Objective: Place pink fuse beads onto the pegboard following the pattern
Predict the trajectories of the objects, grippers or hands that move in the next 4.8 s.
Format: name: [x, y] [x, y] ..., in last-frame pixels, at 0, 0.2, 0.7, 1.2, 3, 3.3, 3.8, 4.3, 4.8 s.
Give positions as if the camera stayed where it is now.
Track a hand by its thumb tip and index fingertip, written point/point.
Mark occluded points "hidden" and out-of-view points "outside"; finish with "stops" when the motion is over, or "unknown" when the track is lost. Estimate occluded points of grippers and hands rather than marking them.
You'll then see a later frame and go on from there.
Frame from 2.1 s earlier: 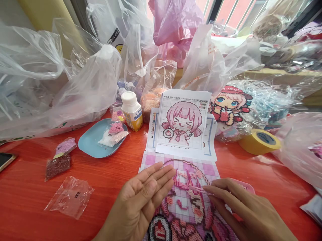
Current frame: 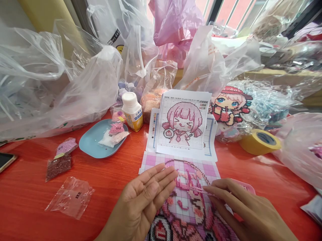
pink tweezers: [204, 191] [204, 191] [235, 170] [251, 162] [257, 175] stops
left hand: [158, 177]/[165, 164] [158, 177]/[166, 164] [156, 174]/[163, 164] [161, 182]/[164, 163] unknown
right hand: [217, 199]/[206, 191] [218, 199]/[206, 191] [243, 181]/[235, 165] [267, 171]/[254, 165] unknown

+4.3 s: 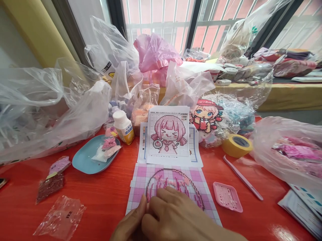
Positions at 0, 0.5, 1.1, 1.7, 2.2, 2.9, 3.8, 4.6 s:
small bag of pink beads: [109, 143] [109, 143] [109, 143] [109, 143] [109, 143] [98, 140] [148, 198] [142, 194]
left hand: [147, 196]/[165, 204] [156, 202]/[168, 188] [143, 194]/[151, 206] [116, 183]/[124, 178] [101, 141]/[100, 138] [110, 142]/[101, 134] [150, 188]/[154, 181] [153, 202]/[143, 190]
right hand: [145, 220]/[151, 229] [160, 206]/[152, 210] [156, 222]/[144, 221] [135, 214]/[138, 227] [161, 209]/[165, 215] [205, 208]/[203, 211] [157, 181]/[170, 192] [156, 181]/[163, 195]

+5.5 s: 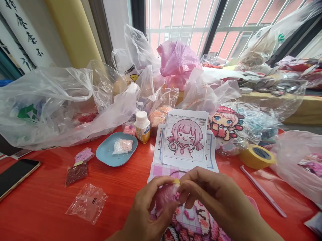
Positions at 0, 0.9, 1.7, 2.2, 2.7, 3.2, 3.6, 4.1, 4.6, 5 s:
small bag of pink beads: [168, 197] [172, 202] [170, 204] [174, 206] [173, 207] [174, 208] [174, 208] [173, 205] [171, 199] [158, 216]
left hand: [176, 201]/[174, 183] [174, 189]/[183, 184] [174, 188]/[181, 181] [172, 186]/[185, 187] [174, 183]/[190, 193] [173, 184]/[189, 192] [172, 186]/[188, 190] [171, 184]/[187, 186] [175, 188]/[181, 180] [166, 186]/[183, 194]
right hand: [179, 182]/[181, 196] [186, 179]/[189, 195] [183, 192]/[182, 195] [185, 185]/[189, 195] [180, 187]/[179, 193] [180, 187]/[180, 191] [179, 184]/[180, 191] [181, 180]/[179, 185] [177, 181]/[176, 176] [184, 218]/[161, 193]

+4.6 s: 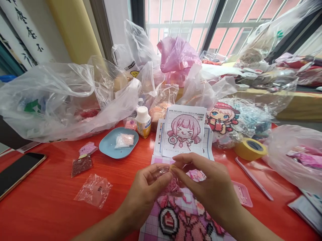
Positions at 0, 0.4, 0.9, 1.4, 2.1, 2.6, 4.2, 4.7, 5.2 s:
small pink bead tray: [241, 194] [241, 194] [241, 194] [241, 194] [241, 194] [241, 194] [241, 194] [241, 194] [239, 202]
small bag of pink beads: [170, 183] [159, 189] [119, 162] [121, 141] [121, 147] stops
left hand: [174, 173]/[180, 166] [166, 169]/[181, 175] [127, 145]/[129, 150] [122, 127]/[120, 123] [166, 209]/[186, 211] [172, 212]/[181, 214] [155, 165]/[169, 156] [93, 174]/[89, 162] unknown
right hand: [175, 167]/[175, 163] [182, 195]/[162, 173] outside outside/[319, 235] [286, 210]/[280, 197] [289, 212]/[280, 198] [245, 159]/[240, 155] [239, 180]/[234, 165] [238, 217]/[230, 189]

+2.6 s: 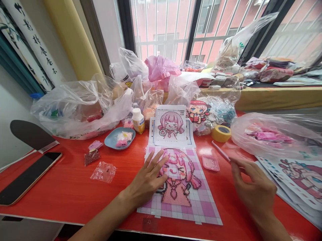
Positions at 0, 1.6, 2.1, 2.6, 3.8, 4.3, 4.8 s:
pink tweezers: [223, 153] [223, 153] [223, 153] [223, 153] [200, 140] [184, 160] [187, 165]
small pink bead tray: [211, 163] [211, 163] [211, 163] [208, 167] [159, 158] [166, 165] [170, 168]
left hand: [160, 175]/[167, 178] [148, 148]/[157, 141] [105, 153]/[100, 149] unknown
right hand: [234, 165]/[231, 158] [209, 137]/[208, 136] [211, 155]/[209, 146] [206, 176]/[203, 160] [202, 143]/[200, 144] [187, 161]/[183, 158] [187, 166]/[184, 165]

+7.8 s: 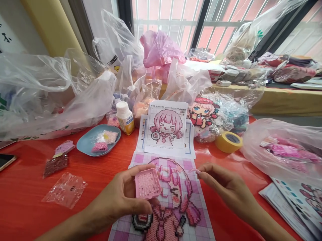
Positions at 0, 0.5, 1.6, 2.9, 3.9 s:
pink tweezers: [202, 174] [199, 178] [196, 194] hidden [190, 182]
small pink bead tray: [148, 184] [148, 191] [157, 199] [149, 181] [151, 181]
left hand: [156, 203]/[156, 169] [160, 207]/[157, 177] [160, 218]/[162, 181] [151, 194]/[147, 165] [153, 197]/[150, 164]
right hand: [200, 174]/[199, 179] [199, 179]/[199, 185] [192, 194]/[199, 202] unknown

